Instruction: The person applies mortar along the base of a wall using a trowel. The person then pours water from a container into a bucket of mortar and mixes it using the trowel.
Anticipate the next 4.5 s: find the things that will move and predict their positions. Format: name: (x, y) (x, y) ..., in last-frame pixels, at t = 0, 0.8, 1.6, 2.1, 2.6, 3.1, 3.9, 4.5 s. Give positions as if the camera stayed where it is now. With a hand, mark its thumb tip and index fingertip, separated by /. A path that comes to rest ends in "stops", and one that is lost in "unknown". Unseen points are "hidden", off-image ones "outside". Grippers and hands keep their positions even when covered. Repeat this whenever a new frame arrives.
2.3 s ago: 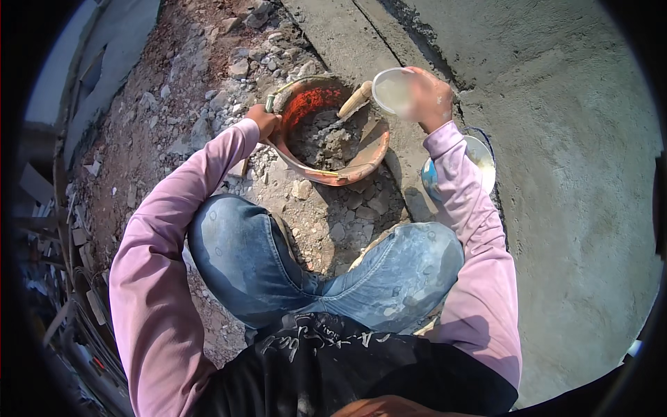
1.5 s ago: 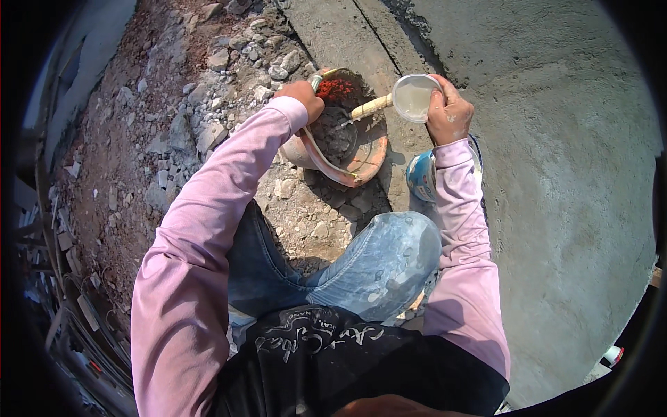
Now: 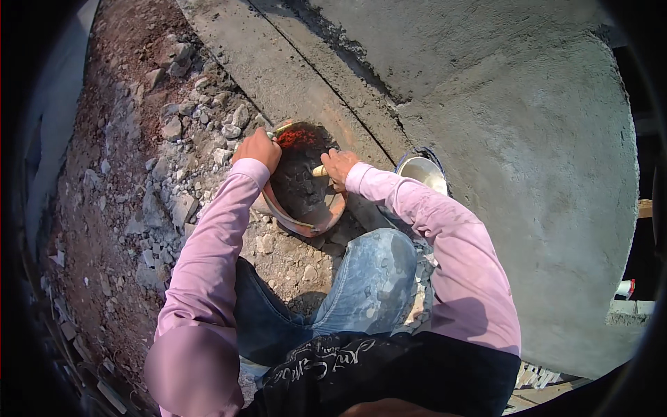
wooden-handled trowel: (316, 172) (324, 176) (314, 205) (337, 171) (323, 182) (334, 152) (301, 188) (312, 176)
left hand: (274, 136)/(263, 136) (282, 127)/(272, 129) (286, 132)/(275, 126) (264, 129)/(257, 124) (266, 125)/(260, 124) (282, 131)/(275, 132) (257, 133)/(250, 130) (271, 130)/(262, 131)
right hand: (336, 177)/(329, 162) (339, 184)/(339, 170) (318, 209)/(328, 205) (347, 169)/(346, 179) (338, 188)/(336, 176) (346, 174)/(347, 164) (309, 179)/(305, 194) (328, 181)/(327, 171)

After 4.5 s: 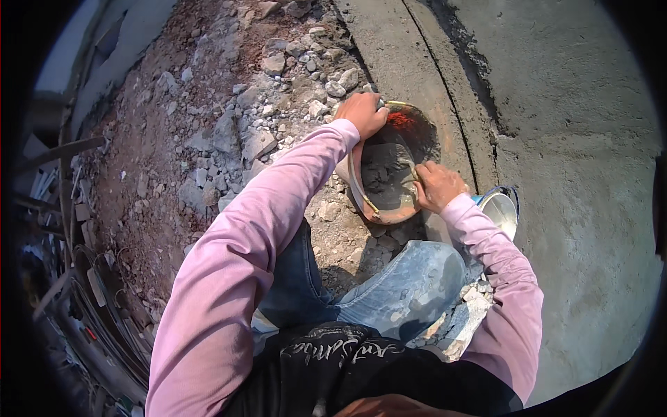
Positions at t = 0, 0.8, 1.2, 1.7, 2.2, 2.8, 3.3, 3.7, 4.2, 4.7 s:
wooden-handled trowel: (413, 170) (416, 173) (396, 197) (432, 164) (416, 157) (404, 174) (404, 174) (397, 174) (404, 161) (425, 164)
left hand: (389, 108)/(377, 104) (387, 111)/(382, 110) (390, 106)/(381, 103) (378, 102)/(366, 98) (386, 108)/(377, 101) (380, 99)/(364, 98) (385, 103)/(372, 100) (374, 102)/(363, 99) (388, 113)/(377, 106) (392, 114)/(381, 108)
right hand: (419, 179)/(422, 169) (420, 176)/(422, 163) (395, 198)/(401, 203) (431, 171)/(437, 166) (409, 173)/(416, 164) (480, 223)/(479, 223) (456, 168)/(442, 173) (411, 187)/(414, 172) (406, 167)/(410, 159) (425, 179)/(429, 170)

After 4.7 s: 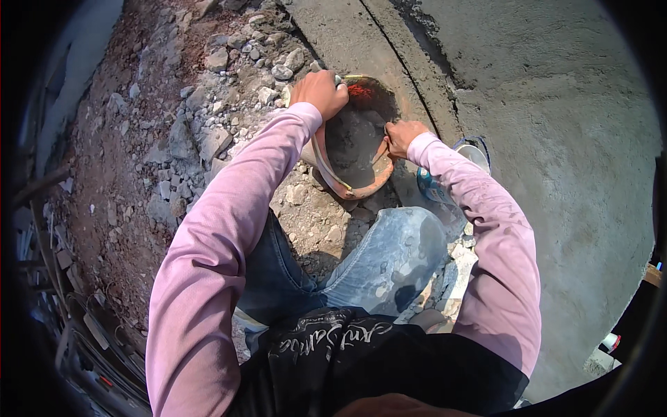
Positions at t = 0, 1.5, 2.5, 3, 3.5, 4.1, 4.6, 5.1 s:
wooden-handled trowel: (385, 129) (368, 142) (362, 156) (383, 123) (388, 112) (362, 153) (359, 141) (380, 138)
right hand: (387, 145)/(390, 134) (379, 148)/(383, 137) (371, 157)/(375, 147) (387, 135)/(393, 128) (388, 130)/(392, 123) (368, 154)/(374, 145) (368, 143)/(371, 132) (388, 144)/(395, 137)

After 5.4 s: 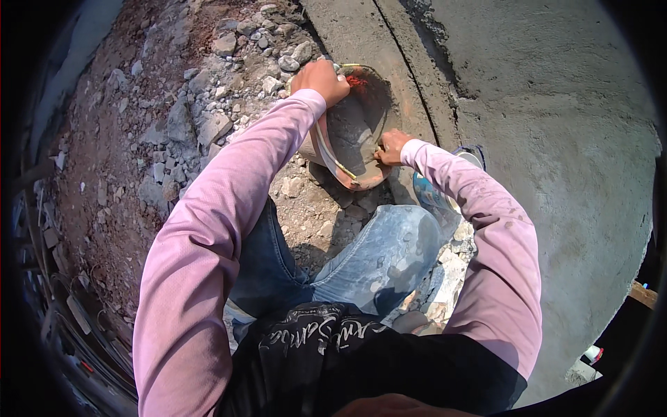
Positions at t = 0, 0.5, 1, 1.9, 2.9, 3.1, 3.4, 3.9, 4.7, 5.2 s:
orange mortar bucket: (350, 127) (352, 126) (353, 129) (347, 132) (600, 342) hidden hidden hidden hidden hidden
wooden-handled trowel: (376, 151) (391, 118) (366, 144) (370, 153) hidden hidden hidden hidden hidden hidden
left hand: (340, 75)/(326, 74) (340, 74)/(327, 71) (341, 74)/(328, 71) (315, 84)/(304, 68) unknown
right hand: (379, 153)/(388, 147) (386, 134)/(392, 125) (373, 153)/(377, 145) (435, 177)/(434, 176) (598, 259)/(625, 167) (630, 249)/(635, 192) (623, 119)/(611, 60) unknown

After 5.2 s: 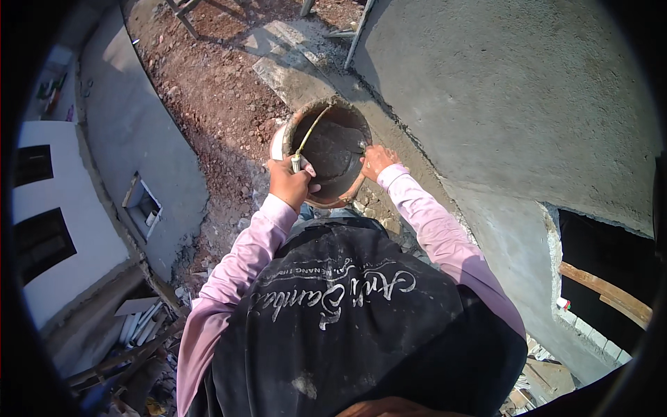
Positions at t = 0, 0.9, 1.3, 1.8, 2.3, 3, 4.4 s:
orange mortar bucket: (324, 152) (289, 163) (285, 171) (338, 132) (305, 148) (304, 135) (332, 154)
wooden-handled trowel: (364, 152) outside hidden (367, 141) outside (343, 134) (367, 145)
left hand: (311, 168)/(311, 166) (272, 187)/(268, 182) (272, 185)/(269, 182) (308, 152)/(305, 146) (286, 170)/(283, 166) (284, 155)/(281, 152) (304, 167)/(300, 165)
right hand: (360, 161)/(367, 155) (463, 5)/(454, 4) (579, 54)/(569, 58) (366, 148)/(367, 141) outside (352, 144)/(355, 139) (371, 157)/(370, 150)

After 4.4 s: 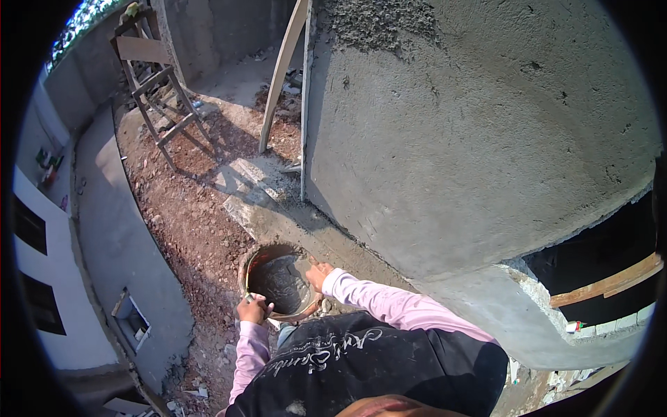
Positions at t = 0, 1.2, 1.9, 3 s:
orange mortar bucket: (281, 283) (254, 286) (267, 276) (260, 267)
wooden-handled trowel: (311, 271) (326, 252) (297, 148) (299, 260)
left hand: (260, 295)/(256, 293) (242, 297)/(240, 294) (251, 291)/(248, 289) (237, 288)/(233, 284)
right hand: (317, 280)/(317, 274) (327, 253)/(332, 247) (307, 149)/(316, 145) (302, 266)/(307, 259)

